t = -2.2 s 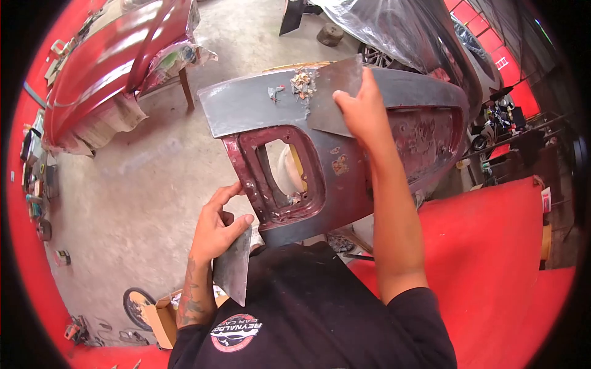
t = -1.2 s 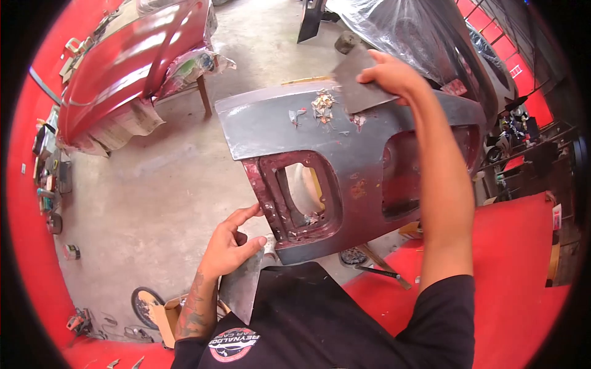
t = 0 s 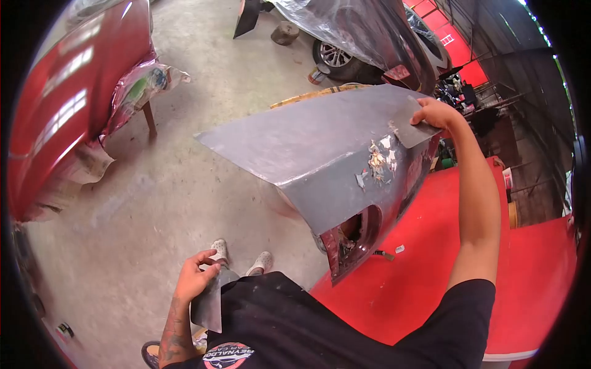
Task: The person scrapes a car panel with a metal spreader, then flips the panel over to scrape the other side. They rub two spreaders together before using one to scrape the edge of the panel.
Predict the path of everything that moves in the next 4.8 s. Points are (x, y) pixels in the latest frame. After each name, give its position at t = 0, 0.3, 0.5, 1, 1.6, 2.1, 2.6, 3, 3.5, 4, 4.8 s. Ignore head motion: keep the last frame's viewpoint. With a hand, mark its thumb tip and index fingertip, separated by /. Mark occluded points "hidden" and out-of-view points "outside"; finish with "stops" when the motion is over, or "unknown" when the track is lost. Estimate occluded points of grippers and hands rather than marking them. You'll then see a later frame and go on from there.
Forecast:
left hand: (218, 267)/(215, 253) (214, 270)/(212, 257) (208, 271)/(208, 262) (220, 272)/(219, 264) (216, 273)/(217, 269) (202, 263)/(209, 274) (203, 273)/(205, 284) (195, 280)/(197, 292) (175, 283)/(179, 293) (186, 271)/(188, 281) (194, 271)/(196, 283)
right hand: (410, 122)/(404, 111) (414, 122)/(410, 105) (418, 131)/(414, 113) (417, 134)/(415, 114) (409, 139)/(404, 116) (413, 155)/(412, 139) (390, 165)/(388, 146) (275, 161)/(289, 140) (426, 125)/(426, 117) (423, 155)/(423, 142) (401, 150)/(403, 128)

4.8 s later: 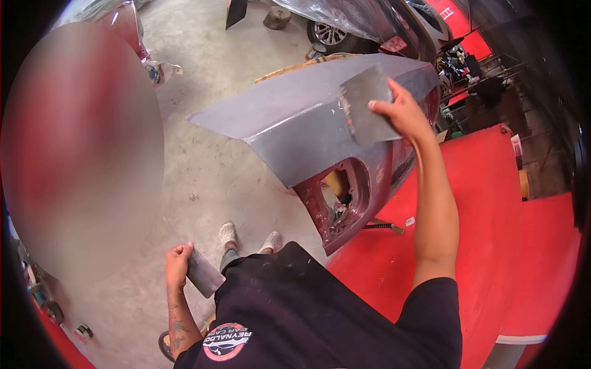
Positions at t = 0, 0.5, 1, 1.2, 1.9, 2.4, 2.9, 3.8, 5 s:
left hand: (189, 243)/(191, 255) (184, 243)/(186, 256) (187, 236)/(190, 247) (197, 231)/(197, 243) (175, 258)/(178, 267) (174, 261)/(176, 271) (171, 261)/(174, 271) (172, 274)/(175, 282) (166, 278)/(170, 287)
right hand: (378, 101)/(380, 81) (405, 125)/(408, 109) (381, 136)/(386, 121) (296, 133)/(308, 111) (387, 77)/(386, 69) (339, 89)/(334, 75) (393, 89)/(393, 80) (353, 86)/(350, 74) (342, 69)/(344, 66)

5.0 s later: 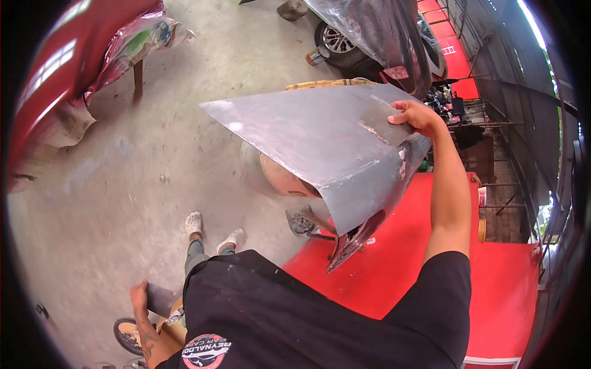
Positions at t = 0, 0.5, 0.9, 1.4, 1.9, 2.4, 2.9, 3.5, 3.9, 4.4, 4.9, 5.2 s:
left hand: (145, 280)/(148, 290) (149, 269)/(152, 279) (152, 270)/(155, 279) (150, 270)/(154, 279) (148, 264)/(152, 267) (182, 292)/(187, 293) (193, 305)/(195, 304) (184, 310)/(173, 302) (182, 294)/(187, 291) (206, 276)/(210, 279) (150, 270)/(150, 259) (155, 283)/(153, 271)
right hand: (390, 120)/(387, 113) (399, 136)/(392, 126) (404, 152)/(397, 137) (371, 173)/(374, 151) (366, 180)/(372, 158) (278, 284)/(273, 269) (264, 314)/(260, 306) (231, 250)/(229, 244) (235, 238)/(223, 232) (219, 279)/(197, 263) (226, 274)/(225, 261) (204, 279)/(196, 273)

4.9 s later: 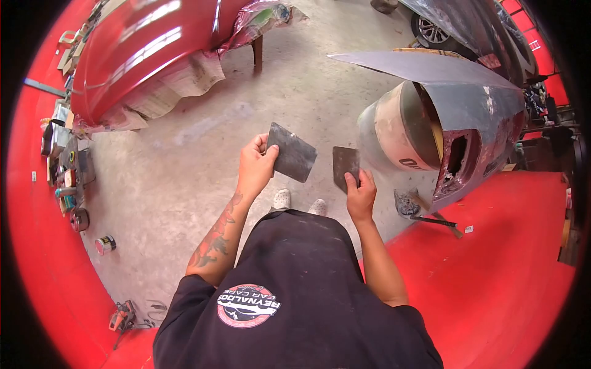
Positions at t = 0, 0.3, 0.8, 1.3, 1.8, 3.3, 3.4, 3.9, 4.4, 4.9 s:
left hand: (277, 144)/(279, 139) (278, 154)/(279, 146) (234, 168)/(235, 158) (284, 135)/(282, 144) (391, 149)/(391, 153) (453, 165)/(444, 168) (453, 164)/(445, 168) (454, 165)/(445, 168) (455, 165)/(444, 168) (458, 167)/(449, 170)
right hand: (341, 176)/(344, 164) (325, 159)/(320, 148) (357, 199)/(363, 197) (408, 243)/(409, 240) (469, 214)/(472, 212) (495, 168)/(499, 168) (493, 171)/(497, 171) (495, 165)/(499, 165) (491, 173)/(495, 173) (489, 179)/(492, 180)

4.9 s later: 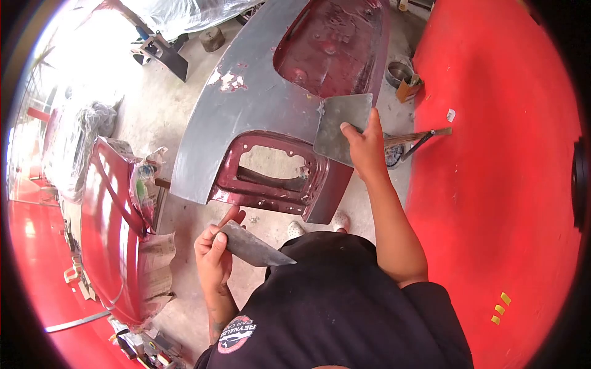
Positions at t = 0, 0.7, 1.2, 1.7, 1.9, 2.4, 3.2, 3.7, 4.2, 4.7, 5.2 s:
left hand: (223, 233)/(230, 236) (224, 234)/(230, 238) (214, 220)/(220, 225) (238, 180)/(247, 179) (253, 179)/(261, 180) (184, 254)/(189, 249) (173, 314)/(173, 309) (177, 289)/(180, 285) (223, 228)/(229, 228) (235, 234)/(231, 232) (238, 242)/(234, 238)
right hand: (342, 119)/(354, 106) (330, 102)/(338, 88) (300, 118)/(308, 91) (325, 227)/(307, 218) (352, 212)/(329, 204) (308, 238)/(292, 231) (229, 217)/(228, 210) (261, 220)/(258, 216) (258, 227)/(258, 232) (272, 229)/(266, 221) (367, 194)/(374, 190)

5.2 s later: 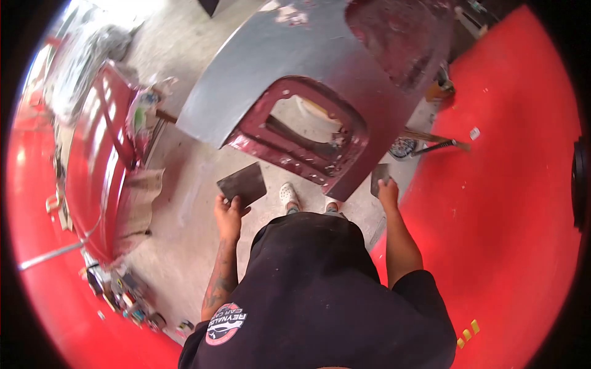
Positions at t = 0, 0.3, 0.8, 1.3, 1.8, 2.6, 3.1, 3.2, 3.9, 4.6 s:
left hand: (237, 196)/(233, 191) (234, 189)/(234, 181) (238, 188)/(240, 181) (237, 196)/(239, 189) (237, 201)/(239, 194) (228, 203)/(230, 197) (224, 208)/(225, 201) (223, 207)/(224, 201) (215, 222)/(217, 217) (217, 227)/(218, 221)
right hand: (378, 179)/(385, 177) (431, 163)/(433, 157) (405, 94)/(410, 88) (393, 81)/(403, 74) (375, 43)/(385, 31) (350, 68)/(366, 53) (405, 94)/(415, 83) (401, 93)/(410, 82) outside outside

